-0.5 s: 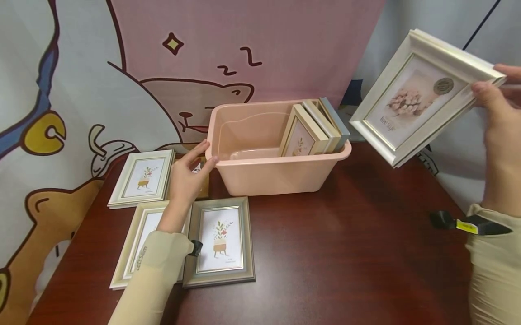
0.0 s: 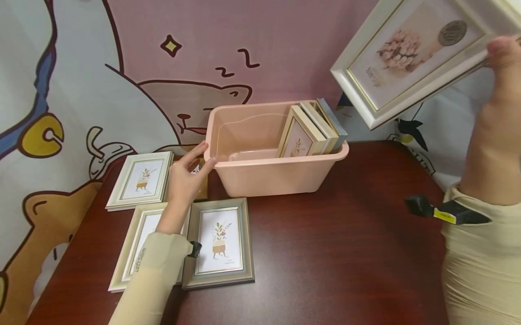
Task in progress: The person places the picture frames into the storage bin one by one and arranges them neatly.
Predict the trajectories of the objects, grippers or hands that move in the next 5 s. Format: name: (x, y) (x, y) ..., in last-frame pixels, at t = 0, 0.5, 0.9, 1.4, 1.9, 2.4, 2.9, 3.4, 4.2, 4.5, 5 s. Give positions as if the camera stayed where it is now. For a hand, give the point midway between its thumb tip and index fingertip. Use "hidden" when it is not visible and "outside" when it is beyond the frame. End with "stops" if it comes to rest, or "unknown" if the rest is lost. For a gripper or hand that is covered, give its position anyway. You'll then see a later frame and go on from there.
white picture frame with pink bouquet print: (383, 84) (335, 64) (301, 99) (299, 127) (296, 135) stops
left hand: (216, 151) (216, 151) (217, 151) (216, 151) (216, 151) (217, 152) (216, 151) (205, 164) (204, 194) (204, 198) (209, 204)

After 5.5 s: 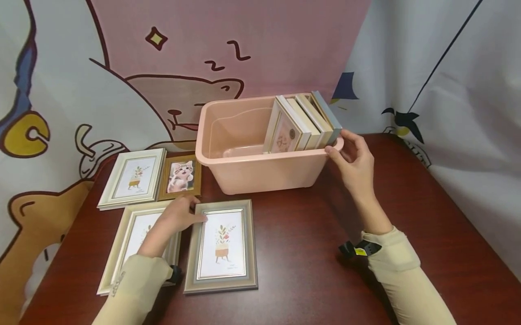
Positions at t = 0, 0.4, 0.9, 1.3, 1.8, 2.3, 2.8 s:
gray picture frame with plant print: (221, 244) (224, 245) (219, 236) (213, 224) (208, 201) (201, 138) (224, 81)
left hand: (208, 211) (207, 209) (196, 194) (185, 183) (166, 161) (129, 98) (157, 44)

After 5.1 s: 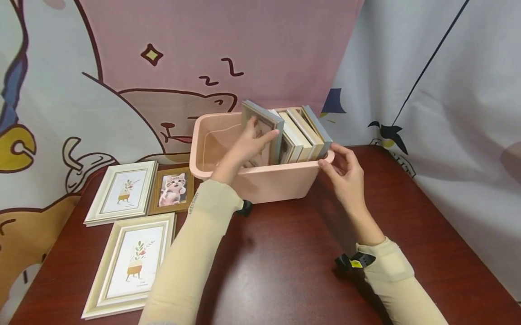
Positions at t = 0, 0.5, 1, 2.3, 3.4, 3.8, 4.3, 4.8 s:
gray picture frame with plant print: (263, 135) (277, 141) stops
left hand: (271, 122) (282, 132) (283, 131) (271, 126) (160, 183) (158, 213) (170, 232) (175, 236)

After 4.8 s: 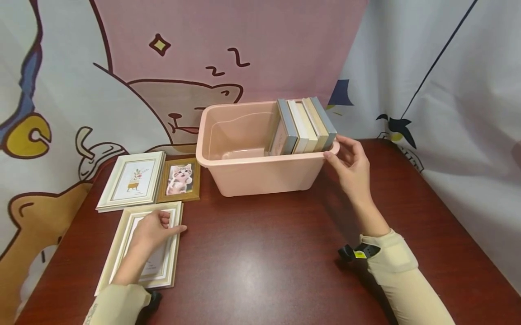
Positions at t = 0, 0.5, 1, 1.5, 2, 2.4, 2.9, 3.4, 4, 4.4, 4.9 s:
cream picture frame with plant print: (144, 246) (135, 251) (127, 229) (118, 188) (123, 122) (163, 84) (227, 90) (271, 119) (276, 129) stops
left hand: (181, 225) (169, 227) (145, 216) (112, 190) (123, 139) (171, 103) (237, 103) (279, 131) (282, 143) (278, 135) (247, 121)

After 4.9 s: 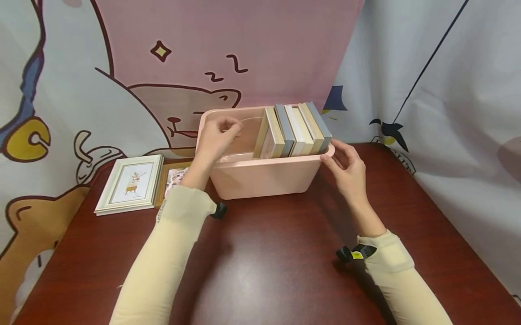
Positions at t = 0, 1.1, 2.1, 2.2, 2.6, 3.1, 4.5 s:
small wooden picture frame with cat photo: (174, 182) (174, 182) (174, 182) (181, 178) (182, 178) (181, 169) (225, 106)
left hand: (245, 125) (186, 153) (201, 179) (201, 181) (201, 184) (192, 175) (237, 133)

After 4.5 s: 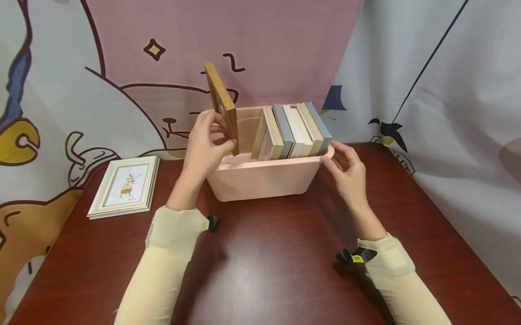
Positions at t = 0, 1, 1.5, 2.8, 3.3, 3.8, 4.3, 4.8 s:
small wooden picture frame with cat photo: (221, 108) (263, 141) (261, 145) (257, 147) stops
white picture frame with plant print: (125, 187) (125, 187) (125, 187) (125, 187) (125, 187) (125, 187) (127, 187) (137, 178)
left hand: (234, 134) (266, 146) (267, 146) (162, 135) (152, 166) (154, 183) (154, 187) (147, 178)

